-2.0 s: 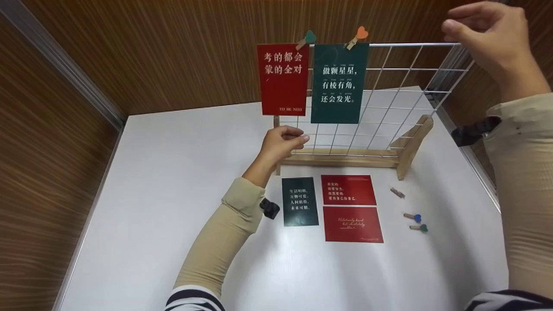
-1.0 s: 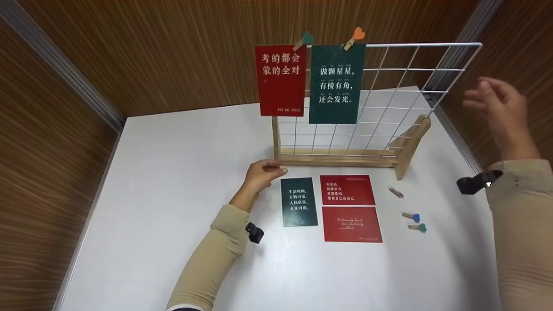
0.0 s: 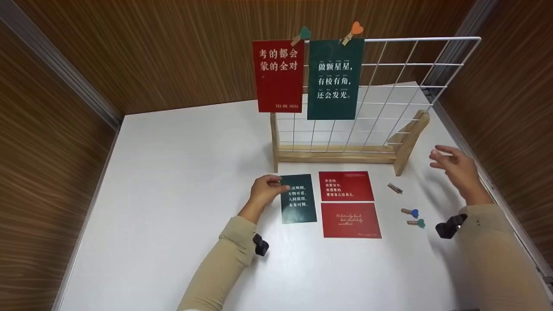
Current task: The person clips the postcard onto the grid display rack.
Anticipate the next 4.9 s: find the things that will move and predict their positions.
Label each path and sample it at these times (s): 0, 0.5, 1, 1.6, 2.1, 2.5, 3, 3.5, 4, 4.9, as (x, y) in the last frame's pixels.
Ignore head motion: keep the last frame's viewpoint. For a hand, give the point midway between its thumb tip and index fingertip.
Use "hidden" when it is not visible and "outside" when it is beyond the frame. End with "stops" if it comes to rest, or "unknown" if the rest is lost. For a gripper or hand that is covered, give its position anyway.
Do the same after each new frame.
left hand: (290, 181) (291, 185) (288, 187) (287, 191) (282, 194) stops
right hand: (438, 147) (421, 165) (408, 174) (401, 184) (401, 188) (402, 187) (403, 188) (403, 188) (405, 187) (410, 181)

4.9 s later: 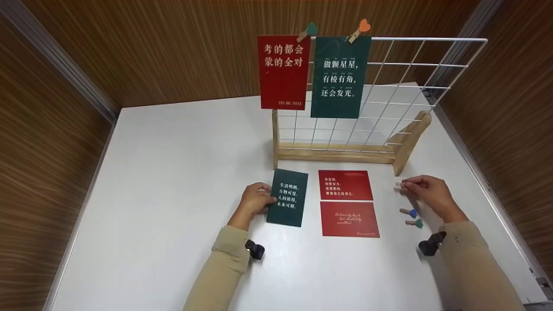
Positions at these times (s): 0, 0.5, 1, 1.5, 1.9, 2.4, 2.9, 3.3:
dark green postcard with four lines of Chinese text: (288, 198) (294, 192) (311, 180) (338, 166) (361, 155) (387, 133) (398, 107) (404, 96)
wooden clip with pink heart: (402, 184) (410, 179) (418, 174) (431, 162) (449, 145) (474, 113) (498, 67) (501, 22)
left hand: (279, 193) (285, 190) (301, 179) (324, 163) (344, 152) (367, 131) (377, 109) (384, 97)
right hand: (409, 181) (416, 177) (424, 169) (437, 157) (457, 143) (484, 113) (512, 67) (514, 19)

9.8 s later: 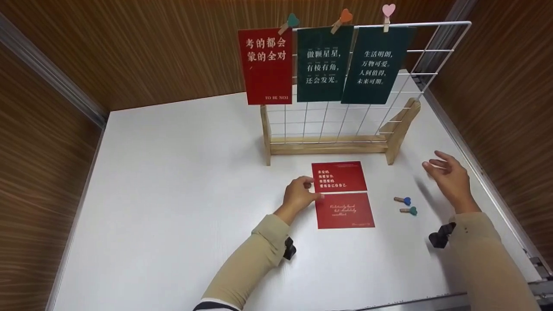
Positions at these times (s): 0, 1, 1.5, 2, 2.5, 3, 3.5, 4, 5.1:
red postcard with cursive English text: (345, 210) (345, 210) (343, 209) (341, 210) (340, 208) (341, 209) (339, 204) (328, 187) (312, 150)
wooden clip with blue heart: (403, 200) (403, 200) (401, 201) (401, 198) (402, 191) (402, 186) (398, 181) (388, 171) (357, 139)
left hand: (323, 185) (325, 201) (324, 201) (323, 202) (322, 202) (322, 199) (321, 200) (309, 183) (293, 146)
right hand: (433, 156) (412, 184) (409, 195) (409, 196) (411, 191) (410, 186) (405, 181) (395, 169) (365, 135)

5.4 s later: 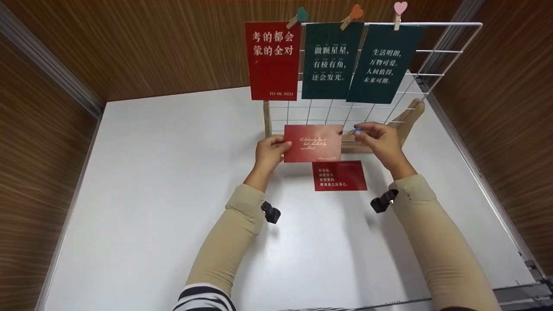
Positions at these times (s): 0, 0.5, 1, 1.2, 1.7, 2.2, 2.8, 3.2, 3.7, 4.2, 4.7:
red postcard with cursive English text: (313, 143) (307, 139) (306, 133) (304, 133) (303, 127) (302, 124) (301, 123) stops
wooden clip with blue heart: (353, 131) (344, 125) (335, 118) (330, 117) (326, 109) (327, 107) (323, 105) (318, 104) stops
left hand: (295, 139) (290, 136) (288, 131) (287, 131) (285, 126) (283, 124) stops
right hand: (360, 129) (351, 122) (341, 115) (338, 113) (333, 106) (335, 106) (330, 102) (326, 100) stops

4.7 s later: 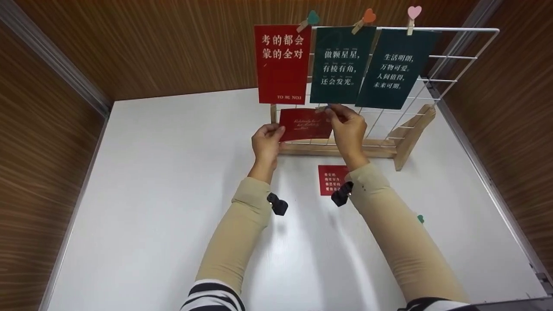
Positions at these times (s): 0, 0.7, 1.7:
right hand: (332, 105) (333, 107) (344, 117)

